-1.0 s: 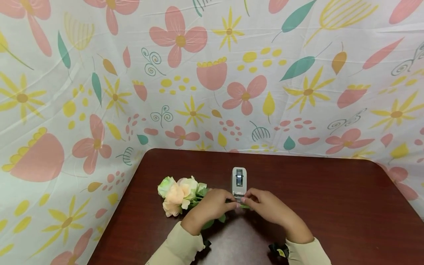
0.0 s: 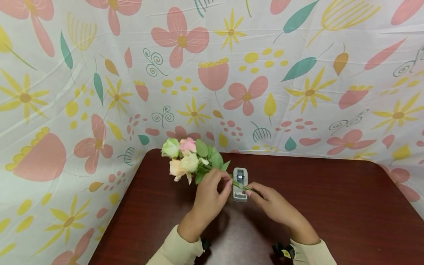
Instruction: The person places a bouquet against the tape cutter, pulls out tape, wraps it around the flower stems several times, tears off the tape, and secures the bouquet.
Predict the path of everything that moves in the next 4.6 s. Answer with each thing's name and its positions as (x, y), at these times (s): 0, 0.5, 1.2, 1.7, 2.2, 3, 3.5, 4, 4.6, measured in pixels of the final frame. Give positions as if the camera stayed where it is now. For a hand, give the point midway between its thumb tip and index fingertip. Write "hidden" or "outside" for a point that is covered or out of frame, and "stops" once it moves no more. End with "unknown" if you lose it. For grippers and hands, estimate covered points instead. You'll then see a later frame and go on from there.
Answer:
bouquet of pastel roses: (206, 164) (213, 145) (204, 147) (202, 151) (201, 152) (202, 149) (203, 147) (201, 149) (200, 151)
left hand: (239, 182) (246, 181) (243, 180) (242, 178) (241, 177) (241, 174) (240, 173) stops
right hand: (252, 193) (252, 188) (244, 190) (244, 188) (243, 187) (245, 190) (243, 191) (242, 188) (241, 186)

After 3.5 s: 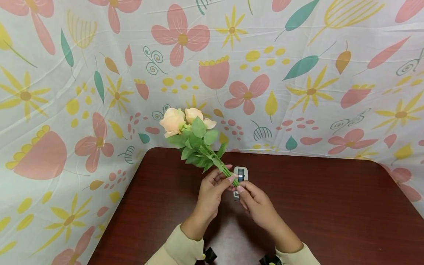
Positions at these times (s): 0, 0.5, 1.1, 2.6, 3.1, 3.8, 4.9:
bouquet of pastel roses: (203, 146) (201, 148) (201, 150) (243, 153) (254, 161) (261, 173) (264, 181)
left hand: (240, 172) (239, 171) (238, 173) (251, 192) (256, 197) (257, 204) (252, 218)
right hand: (243, 190) (242, 187) (242, 185) (255, 177) (259, 173) (269, 169) (274, 182)

